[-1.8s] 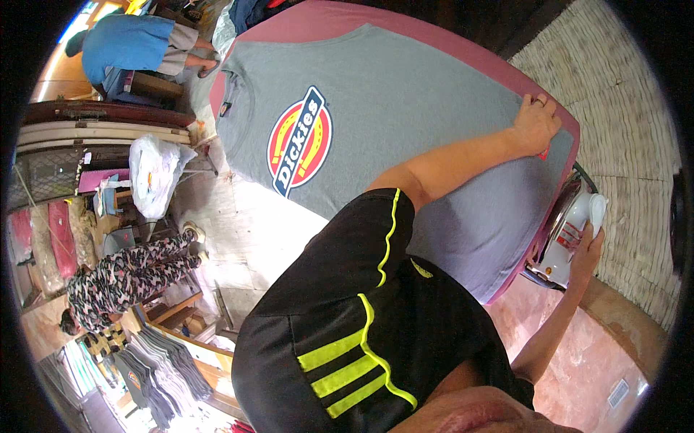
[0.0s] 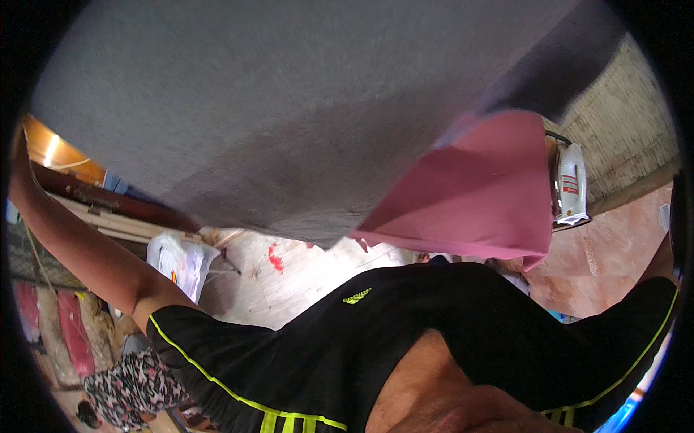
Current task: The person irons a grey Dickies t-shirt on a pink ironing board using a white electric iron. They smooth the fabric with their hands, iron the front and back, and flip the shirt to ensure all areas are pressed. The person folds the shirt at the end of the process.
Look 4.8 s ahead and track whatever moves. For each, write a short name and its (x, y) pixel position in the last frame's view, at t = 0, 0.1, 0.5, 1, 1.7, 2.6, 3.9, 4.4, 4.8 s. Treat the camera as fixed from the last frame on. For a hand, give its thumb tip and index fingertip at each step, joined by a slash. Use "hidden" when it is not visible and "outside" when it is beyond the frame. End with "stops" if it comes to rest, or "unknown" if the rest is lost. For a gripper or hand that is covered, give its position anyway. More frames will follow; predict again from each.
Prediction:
grey Dickies sleeveless shirt: hidden hidden hidden (431, 104) (412, 230) (411, 190) (420, 175) stops

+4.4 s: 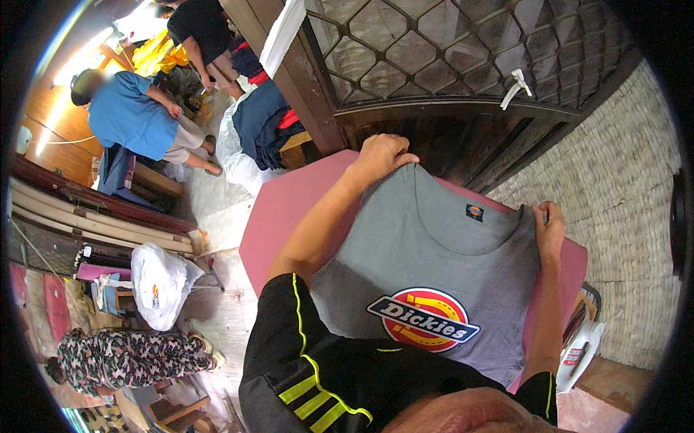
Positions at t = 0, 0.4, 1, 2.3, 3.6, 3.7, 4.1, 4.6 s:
grey Dickies sleeveless shirt: (428, 292) (428, 297) (423, 315) (414, 321) (418, 305) stops
left hand: (417, 165)/(402, 154) (416, 205)/(410, 176) (294, 285)/(283, 270) (282, 317)/(275, 308) (396, 202)/(396, 175) (411, 213)/(414, 185) (509, 271)/(516, 241) (512, 281)/(517, 250)
right hand: (539, 208)/(544, 210) (530, 226)/(531, 214) (543, 352)/(547, 345) (504, 386)/(517, 378) (511, 243)/(525, 222) (510, 243)/(524, 222) (518, 238)/(526, 214) (588, 330)/(610, 326)

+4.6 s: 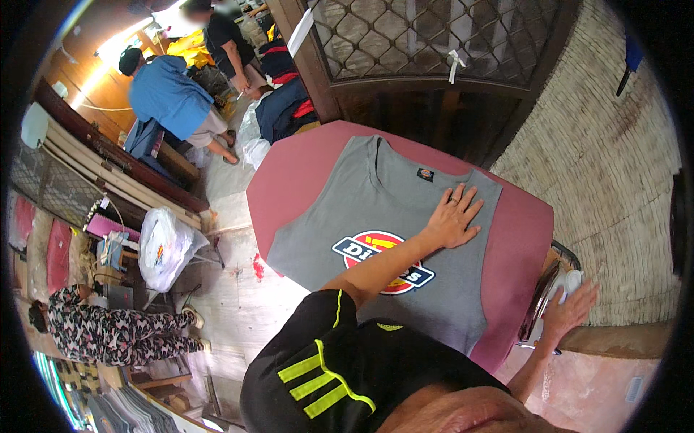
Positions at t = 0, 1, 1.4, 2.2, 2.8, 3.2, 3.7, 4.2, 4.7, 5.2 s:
grey Dickies sleeveless shirt: (390, 251) (390, 251) (390, 251) (390, 251) (400, 265) (418, 263) (404, 252) (397, 253) stops
white electric iron: (551, 305) (506, 316) (479, 274) (442, 345) (445, 339) (466, 332) (471, 312) (481, 246) (490, 218) (490, 207)
left hand: (477, 229)/(480, 200) (477, 219)/(483, 194) (472, 212)/(481, 195) (476, 224)/(489, 213) (485, 325)/(491, 321) (492, 265)/(501, 259) (490, 194)/(501, 180) (490, 179)/(490, 175) (474, 170)/(473, 168) (474, 169)/(473, 168)
right hand: (568, 287)/(591, 278) (524, 315)/(537, 306) (484, 264)/(503, 258) (437, 362)/(454, 361) (433, 356)/(456, 348) (461, 353)/(483, 345) (471, 332)/(493, 324) (490, 243)/(497, 236) (500, 192)/(511, 202) (498, 181)/(511, 188)

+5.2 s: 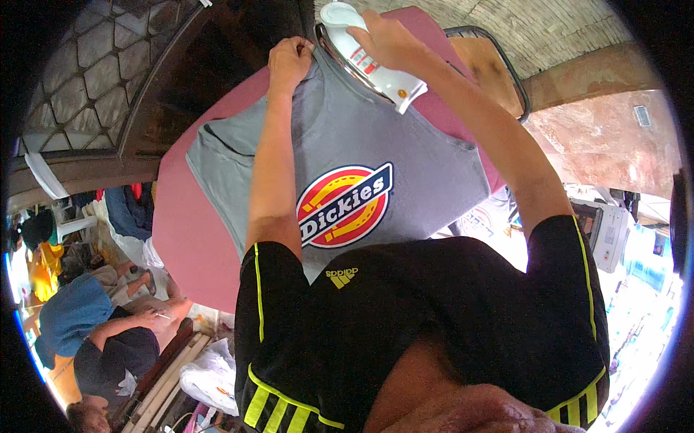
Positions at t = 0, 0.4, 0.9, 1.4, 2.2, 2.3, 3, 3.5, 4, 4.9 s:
grey Dickies sleeveless shirt: (342, 184) (339, 185) (335, 190) (339, 188) (339, 188) (339, 188) (339, 188) (334, 191) (337, 198) (330, 196)
white electric iron: (367, 60) (395, 93) (365, 70) (383, 85) (426, 139) (442, 162) (359, 116) (300, 141) (249, 168) (237, 151)
left hand: (312, 46)/(309, 45) (310, 38)/(307, 38) (252, 107)/(240, 108) (314, 142)/(301, 128) (310, 147)/(293, 121) (309, 145)/(294, 119) (213, 141)/(198, 120) (202, 125)/(195, 127) (206, 124)/(197, 136) (185, 140)/(189, 140)
right hand: (350, 32)/(366, 26) (391, 70)/(401, 64) (348, 49)/(356, 39) (369, 62)/(373, 46) (413, 123)/(412, 103) (439, 156)/(444, 137) (362, 105)/(359, 87) (302, 132)/(297, 113) (251, 168)/(253, 144) (194, 132)/(215, 112)

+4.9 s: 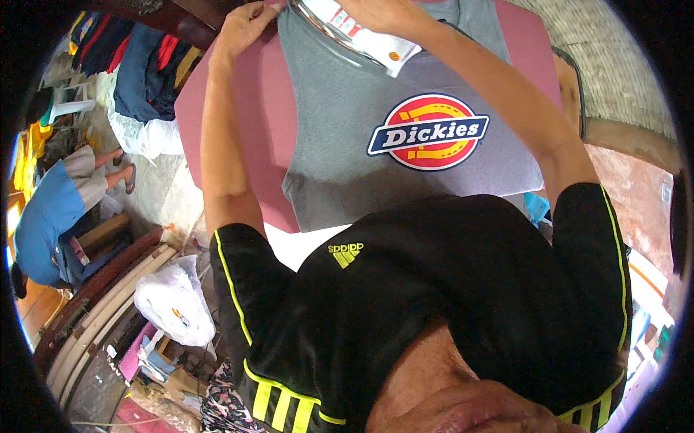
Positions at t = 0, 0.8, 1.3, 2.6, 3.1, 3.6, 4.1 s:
grey Dickies sleeveless shirt: (418, 121) (415, 123) (416, 124) (417, 125) (413, 129) (410, 143) (406, 151)
white electric iron: (352, 30) (345, 34) (369, 33) (379, 27) (346, 27) (321, 114) (299, 175)
left hand: (276, 4)/(276, 8) (264, 15)/(261, 18) (268, 13)/(263, 17) (269, 10)/(264, 16) (264, 121)/(242, 135) (282, 186)/(280, 195) (301, 223)/(281, 227)
right hand: outside outside outside outside (315, 7)/(319, 2) (334, 102)/(320, 84) (309, 162)/(291, 147)

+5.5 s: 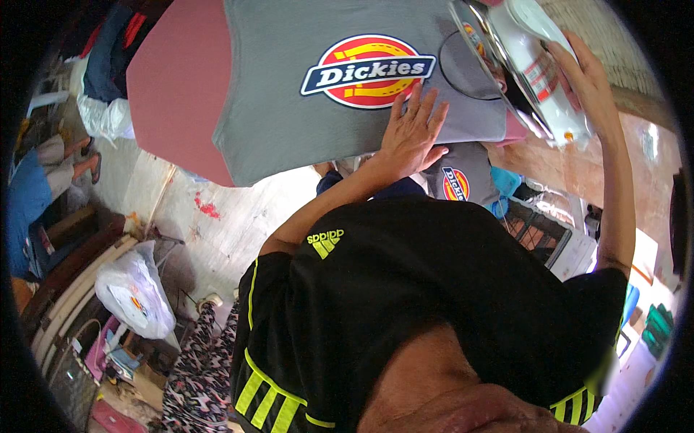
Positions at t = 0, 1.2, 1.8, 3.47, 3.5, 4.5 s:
white electric iron: (526, 70) (488, 221) (490, 161) (471, 36) (472, 28) outside
left hand: (444, 149)/(447, 103) (498, 154)/(508, 139) (359, 104)/(330, 72) (307, 28)/(279, 5) (306, 20)/outside outside
right hand: (551, 43)/(544, 39) (497, 227)/(499, 214) (506, 154)/(504, 146) (487, 20)/(486, 29) (488, 10)/(489, 20) outside

